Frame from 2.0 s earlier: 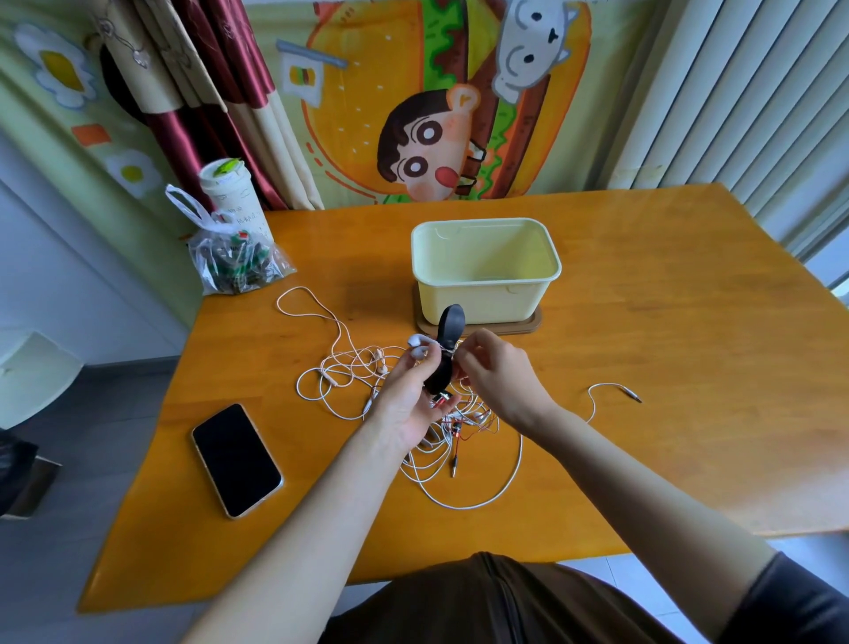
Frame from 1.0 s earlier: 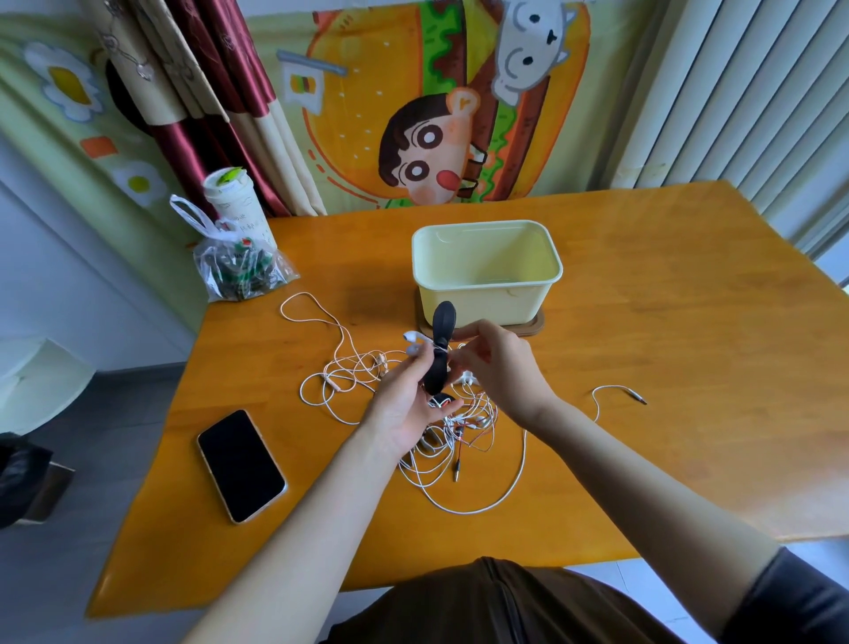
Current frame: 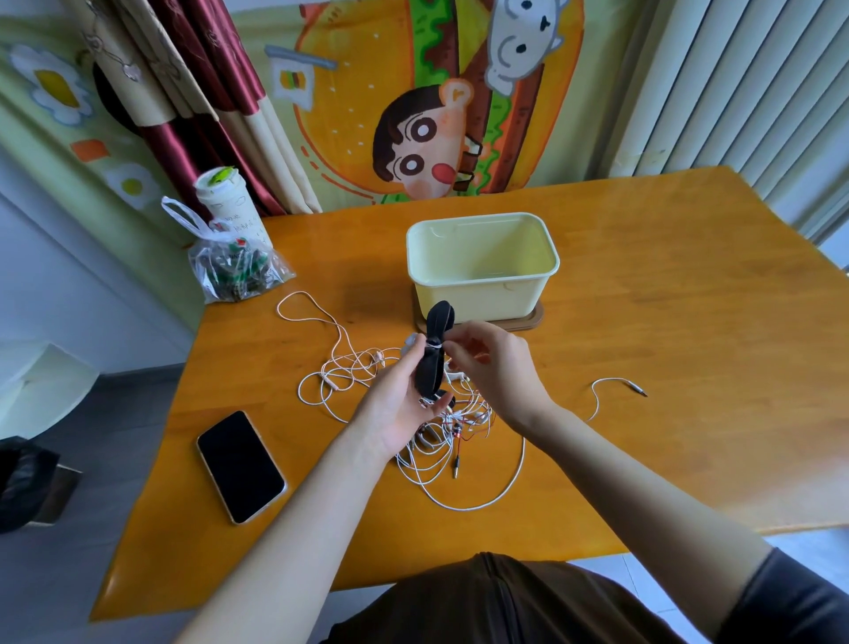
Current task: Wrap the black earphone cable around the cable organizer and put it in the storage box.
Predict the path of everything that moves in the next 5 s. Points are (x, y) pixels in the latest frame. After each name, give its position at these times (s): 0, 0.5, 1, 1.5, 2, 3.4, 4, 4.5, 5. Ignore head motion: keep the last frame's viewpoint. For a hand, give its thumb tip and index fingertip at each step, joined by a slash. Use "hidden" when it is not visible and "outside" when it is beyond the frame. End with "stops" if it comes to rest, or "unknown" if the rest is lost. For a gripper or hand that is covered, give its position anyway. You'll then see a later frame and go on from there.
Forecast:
black cable organizer: (434, 349) (436, 354) (438, 370) (446, 375) (435, 376) (410, 347) (451, 370) (421, 325) (424, 348)
white earphone cable: (478, 445) (476, 444) (476, 449) (483, 440) (480, 440) (470, 439) (479, 436) (467, 429) (467, 434)
left hand: (425, 338)/(445, 345) (415, 339)/(431, 337) (443, 363)/(442, 356) (445, 373)/(446, 364) (436, 369)/(440, 369) (411, 338)/(409, 340) (445, 375)/(451, 362) (417, 326)/(422, 324) (420, 347)/(418, 338)
right hand: (447, 343)/(441, 340) (448, 349)/(442, 344) (448, 360)/(441, 354) (470, 334)/(465, 336) (456, 327)/(454, 329) (429, 368)/(427, 382) (456, 332)/(469, 340) (442, 357)/(438, 383) (439, 349)/(440, 359)

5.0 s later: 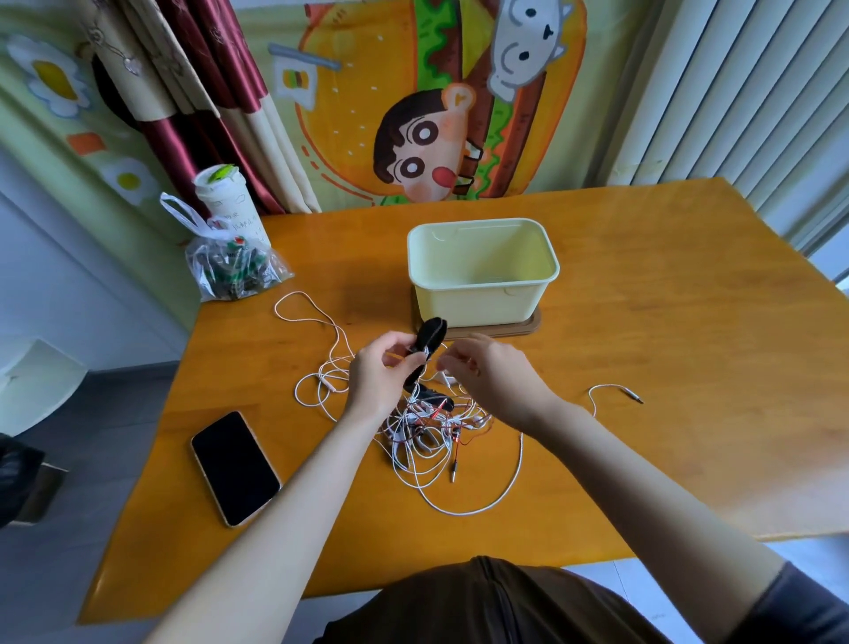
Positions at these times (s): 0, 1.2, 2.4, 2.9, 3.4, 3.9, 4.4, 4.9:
black cable organizer: (424, 352) (414, 325) (440, 371) (412, 305) (412, 326) (437, 361) (431, 317) (423, 318)
white earphone cable: (467, 438) (464, 428) (471, 422) (457, 406) (457, 409) (463, 403) (457, 384) (451, 377)
left hand: (421, 351)/(419, 341) (410, 326)/(415, 323) (437, 373)/(442, 361) (407, 307)/(414, 301) (414, 326)/(407, 323) (432, 361)/(439, 353) (422, 320)/(438, 310) (413, 323)/(425, 310)
right hand: (441, 353)/(442, 363) (438, 348)/(435, 376) (469, 331)/(461, 332) (445, 338)/(439, 357) (432, 346)/(432, 358) (456, 314)/(456, 321) (455, 321)/(455, 351) (458, 329)/(456, 349)

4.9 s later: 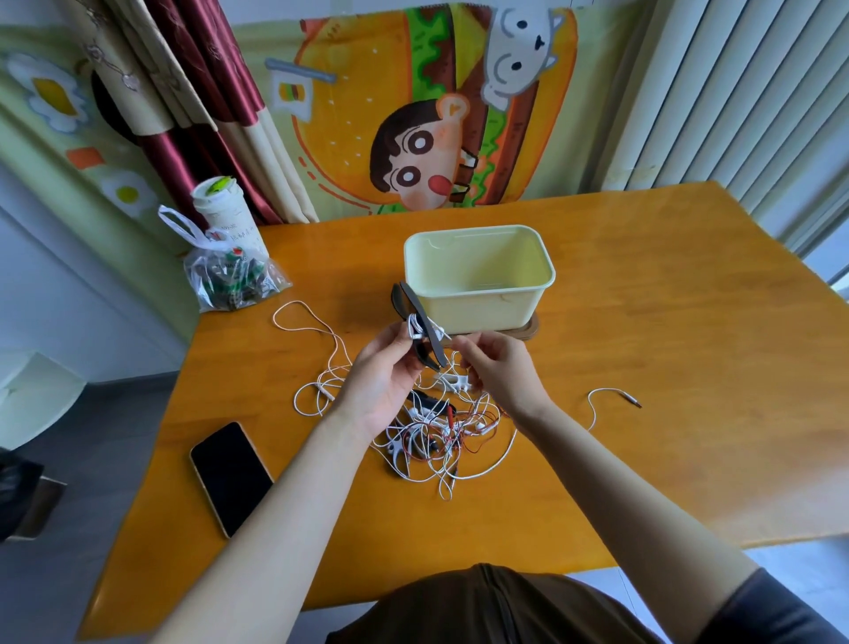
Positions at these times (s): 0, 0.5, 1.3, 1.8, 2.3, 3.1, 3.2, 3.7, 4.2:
black cable organizer: (419, 327) (403, 332) (451, 363) (418, 328) (403, 321) (441, 376) (441, 380) (445, 349) (414, 327)
white earphone cable: (448, 385) (427, 376) (454, 376) (426, 340) (412, 332) (445, 376) (445, 378) (449, 356) (419, 333)
left hand: (410, 333)/(422, 319) (397, 332)/(399, 330) (446, 369)/(452, 352) (414, 331)/(417, 323) (399, 326)/(401, 321) (437, 377)/(443, 360) (435, 380)/(441, 364) (438, 353)/(443, 338) (409, 330)/(411, 322)
right hand: (455, 337)/(453, 358) (427, 372)/(420, 381) (469, 325)/(468, 339) (448, 350)/(440, 375) (444, 359)/(436, 382) (462, 319)/(460, 336) (464, 318)/(463, 334) (460, 345)/(462, 377) (446, 358)/(435, 386)

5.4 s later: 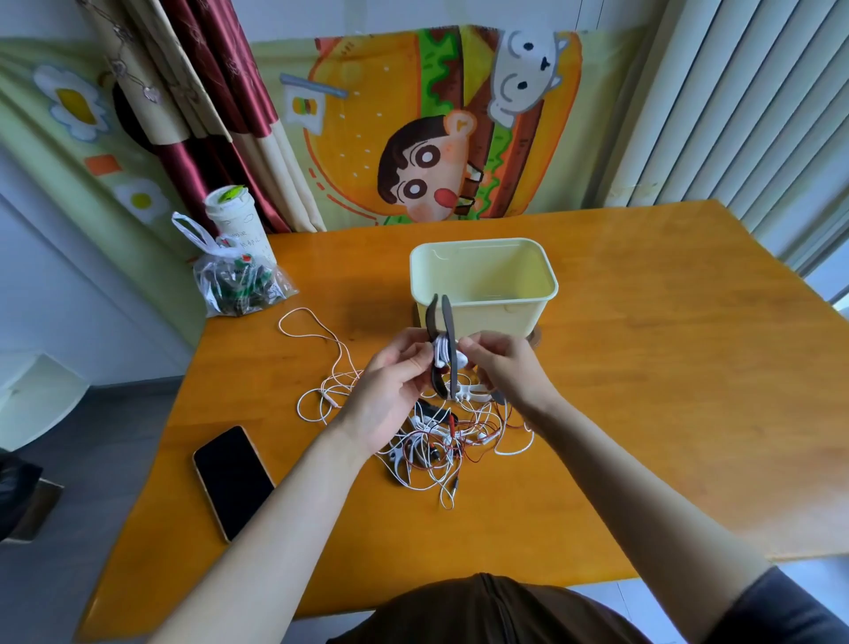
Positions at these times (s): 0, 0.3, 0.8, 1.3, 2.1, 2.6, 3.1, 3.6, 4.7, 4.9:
black cable organizer: (442, 348) (417, 336) (422, 350) (443, 381) (443, 381) (413, 322) (429, 371) (448, 387) (431, 333) (407, 324)
white earphone cable: (444, 353) (420, 340) (426, 357) (448, 385) (442, 387) (416, 326) (431, 376) (450, 389) (432, 337) (408, 326)
left hand: (433, 348)/(447, 335) (408, 340)/(421, 327) (416, 351)/(414, 347) (441, 379)/(446, 373) (438, 379)/(450, 366) (408, 328)/(413, 319) (422, 372)/(427, 364) (438, 386)/(447, 376) (424, 341)/(430, 321) (404, 330)/(411, 314)
right hand: (460, 339)/(455, 360) (444, 364)/(434, 390) (441, 374)/(429, 398) (462, 339)/(465, 365) (458, 336)/(468, 347) (446, 355)/(433, 371) (458, 358)/(456, 376) (474, 335)/(473, 360) (449, 344)/(448, 374) (436, 358)/(428, 382)

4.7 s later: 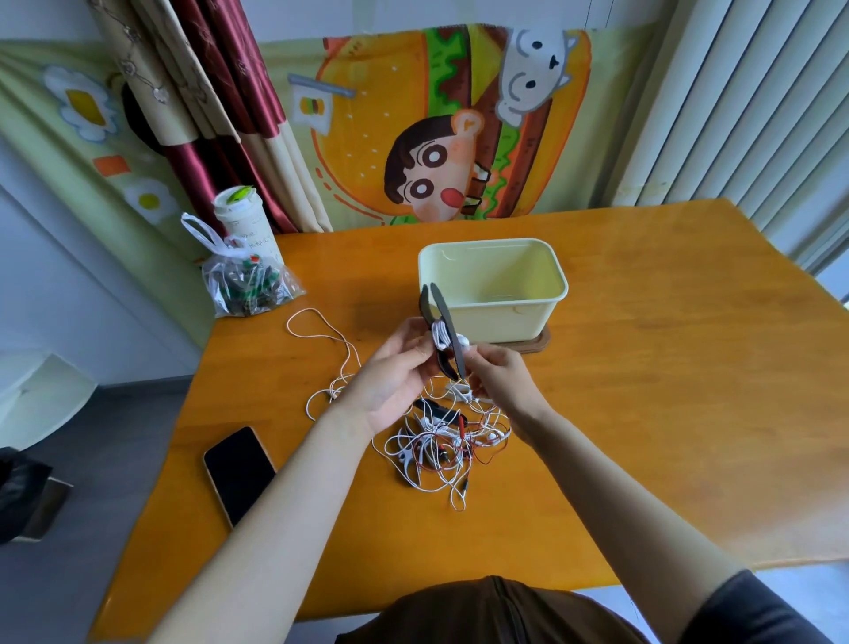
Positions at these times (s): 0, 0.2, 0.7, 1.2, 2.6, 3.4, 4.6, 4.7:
black cable organizer: (443, 333) (418, 324) (416, 365) (446, 405) (469, 349) (512, 390) (487, 349) (489, 348)
white earphone cable: (443, 337) (420, 327) (420, 368) (449, 410) (474, 351) (511, 393) (486, 351) (487, 350)
left hand: (436, 341)/(442, 322) (415, 330)/(423, 315) (409, 364)/(412, 362) (439, 405)/(446, 397) (462, 350)/(464, 344) (506, 391)/(516, 378) (485, 361)/(490, 340) (482, 363)/(496, 345)
right hand: (460, 344)/(459, 375) (447, 358)/(439, 383) (445, 394)/(438, 407) (475, 374)/(481, 392) (499, 372)/(487, 380) (528, 352)/(538, 369) (519, 363)/(507, 372) (522, 362)/(510, 370)

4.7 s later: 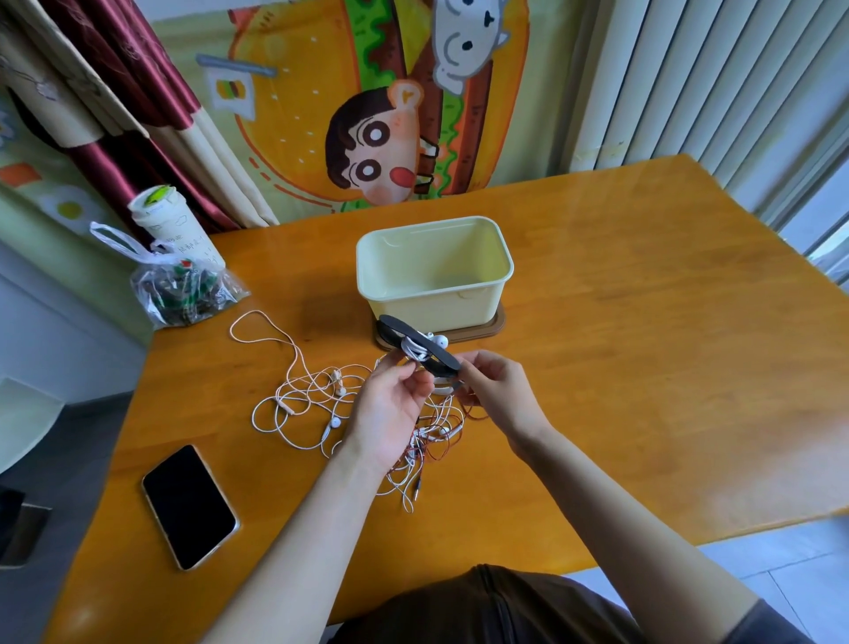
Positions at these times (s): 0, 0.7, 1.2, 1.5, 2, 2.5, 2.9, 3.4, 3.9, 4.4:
black cable organizer: (418, 347) (414, 348) (402, 358) (421, 360) (439, 365) (446, 360) (447, 365) (438, 363) (431, 373) (426, 361)
white earphone cable: (417, 349) (422, 345) (418, 357) (433, 361) (448, 366) (452, 359) (456, 362) (440, 353) (435, 357) (421, 356)
left hand: (412, 363)/(426, 343) (400, 345)/(423, 328) (408, 345)/(420, 341) (432, 367)/(423, 334) (430, 361)/(436, 344) (441, 363)/(446, 339) (442, 359)/(450, 341) (429, 350)/(447, 335) (439, 355)/(437, 347) (433, 356)/(432, 335)
right hand: (454, 358)/(443, 367) (454, 361)/(448, 363) (453, 359)/(447, 361) (459, 346)/(459, 342) (467, 337)/(471, 332) (461, 329)/(469, 326) (459, 323)/(466, 316) (464, 315)/(479, 302) (437, 338)/(415, 327) (434, 348)/(424, 338)

